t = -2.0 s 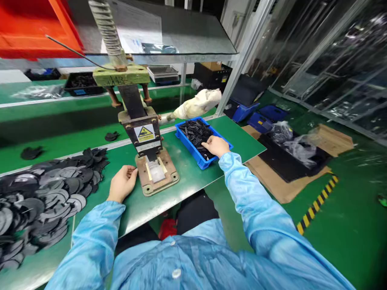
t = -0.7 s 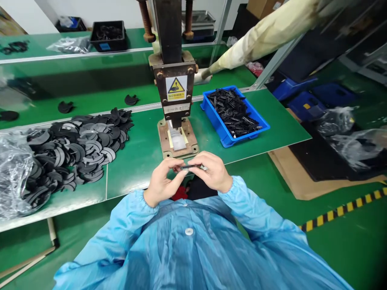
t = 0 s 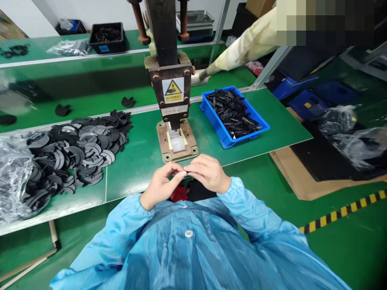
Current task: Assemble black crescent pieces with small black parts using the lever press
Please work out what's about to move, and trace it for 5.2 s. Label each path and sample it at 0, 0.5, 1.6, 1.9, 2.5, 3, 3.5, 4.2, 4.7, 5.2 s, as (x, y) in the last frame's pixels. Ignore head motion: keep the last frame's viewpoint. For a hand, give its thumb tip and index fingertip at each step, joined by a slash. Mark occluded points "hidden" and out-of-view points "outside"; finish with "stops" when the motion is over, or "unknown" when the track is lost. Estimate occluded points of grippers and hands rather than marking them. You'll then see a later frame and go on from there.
tape-wrapped press lever: (254, 42) (254, 42) (216, 113) stops
small black stick part: (186, 172) (168, 142) (175, 134) stops
black crescent piece: hidden hidden hidden hidden (118, 131) (151, 144) (167, 130) (171, 134) (170, 134) (175, 135)
left hand: (184, 173)/(183, 173) (169, 141)/(164, 140) (170, 138)/(172, 135) (138, 132)/(136, 128) (123, 135)/(116, 127) (152, 146)/(151, 143) (173, 131)/(165, 136) (176, 134)/(170, 136) (177, 134)/(172, 134) (166, 136)/(166, 137)
right hand: (189, 174)/(184, 170) (222, 128)/(221, 115) (218, 154)/(217, 157) stops

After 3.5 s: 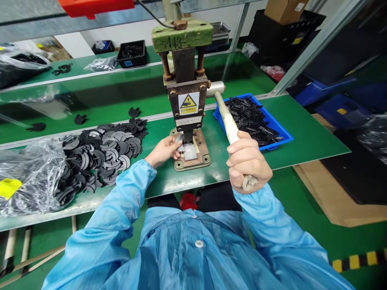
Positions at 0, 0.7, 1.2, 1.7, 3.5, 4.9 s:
black crescent piece: (179, 139) (182, 143) (182, 143) (186, 144) stops
black crescent piece: hidden hidden hidden hidden (161, 144) (178, 142)
left hand: (185, 141)/(177, 145) (187, 143)/(182, 144) (189, 143)/(183, 143) (178, 145)/(178, 146) (162, 145)/(161, 148) (185, 141)/(176, 144)

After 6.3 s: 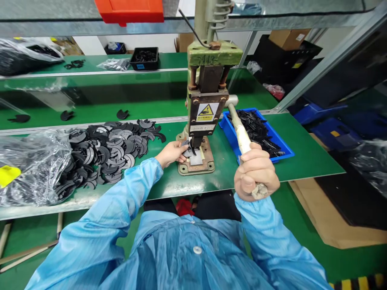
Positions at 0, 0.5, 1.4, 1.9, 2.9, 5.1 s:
tape-wrapped press lever: (243, 139) (307, 77) (280, 107) stops
small black stick part: (195, 148) (189, 151) (188, 184) (187, 189) (182, 179) (142, 101)
black crescent piece: (193, 150) (186, 151) (184, 184) (182, 187) (178, 188) (143, 101)
black crescent piece: (186, 147) (174, 157) (137, 212) (140, 208) (161, 187) (140, 101)
left hand: (192, 145)/(185, 149) (186, 149)/(178, 153) (186, 177)/(177, 179) (193, 177)/(183, 179) (183, 171)/(182, 176) (145, 124)/(136, 121)
right hand: (245, 176)/(243, 179) (302, 120)/(385, 41) (188, 181)/(188, 177) (191, 183)/(190, 181) (197, 182)/(194, 173) (220, 167)/(220, 163)

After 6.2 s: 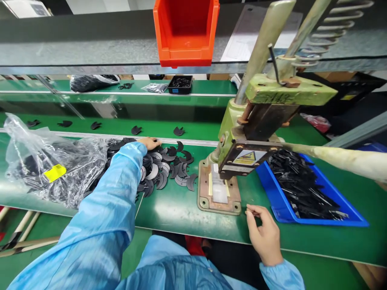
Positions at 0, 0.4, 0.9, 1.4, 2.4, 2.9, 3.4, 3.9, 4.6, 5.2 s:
small black stick part: hidden hidden hidden hidden hidden hidden hidden (309, 199) (315, 232) (238, 275)
left hand: (165, 143)/(158, 140) (179, 155)/(174, 154) (197, 163)/(193, 155) (140, 138)/(133, 133) (168, 152)/(167, 148) (173, 157)/(172, 151) (207, 225)/(209, 220) (204, 218)/(205, 215) (199, 217)/(186, 224) (213, 253)/(201, 248)
right hand: (247, 213)/(247, 208) (248, 214)/(247, 209) (248, 214)/(247, 209) (246, 212)/(247, 208) (247, 212)/(247, 208) (249, 213)/(246, 209) (297, 215)/(290, 209) (293, 192)/(294, 189) (296, 219)/(292, 208) (227, 255)/(223, 242)

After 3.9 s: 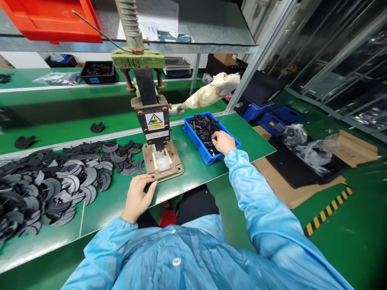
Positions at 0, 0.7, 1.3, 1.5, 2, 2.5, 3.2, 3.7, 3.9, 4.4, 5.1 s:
tape-wrapped press lever: (206, 95) (206, 95) (206, 95) (206, 95) (206, 95) (212, 96) (188, 134) stops
small black stick part: (214, 139) (208, 150) (171, 193) (168, 193) (153, 176) (157, 154) stops
black crescent piece: hidden hidden hidden hidden hidden hidden (138, 165) (136, 168) (137, 166) (137, 162) (148, 153)
left hand: (155, 183)/(155, 182) (149, 184)/(139, 196) (158, 197)/(150, 201) (163, 199)/(164, 197) (156, 175)/(154, 174) (155, 156)/(157, 156) (134, 158)/(139, 155) (141, 172)/(142, 163) (140, 170)/(141, 163) (141, 168)/(141, 155) (153, 153)/(145, 156)
right hand: (211, 140)/(211, 138) (205, 152)/(205, 147) (172, 195)/(169, 189) (172, 196)/(167, 190) (189, 162)/(184, 155) (195, 107)/(196, 91) (188, 170)/(189, 168) stops

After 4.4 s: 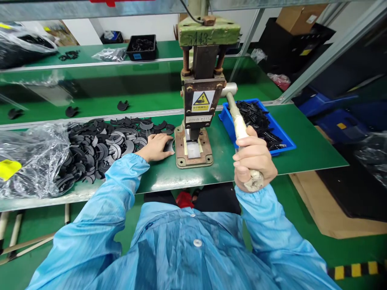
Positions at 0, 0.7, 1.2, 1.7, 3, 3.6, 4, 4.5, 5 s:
black crescent piece: (169, 146) (182, 139) (187, 142) (188, 141) (191, 143) stops
black crescent piece: hidden hidden hidden hidden (167, 160) (174, 189) (170, 151) (183, 140) (183, 140)
left hand: (172, 152)/(173, 139) (187, 140)/(178, 141) (194, 139)/(184, 140) (197, 140)/(190, 138) (167, 167)/(167, 157) (170, 192)/(171, 193) (175, 148)/(172, 152) (188, 139)/(182, 141) (189, 140)/(180, 142)

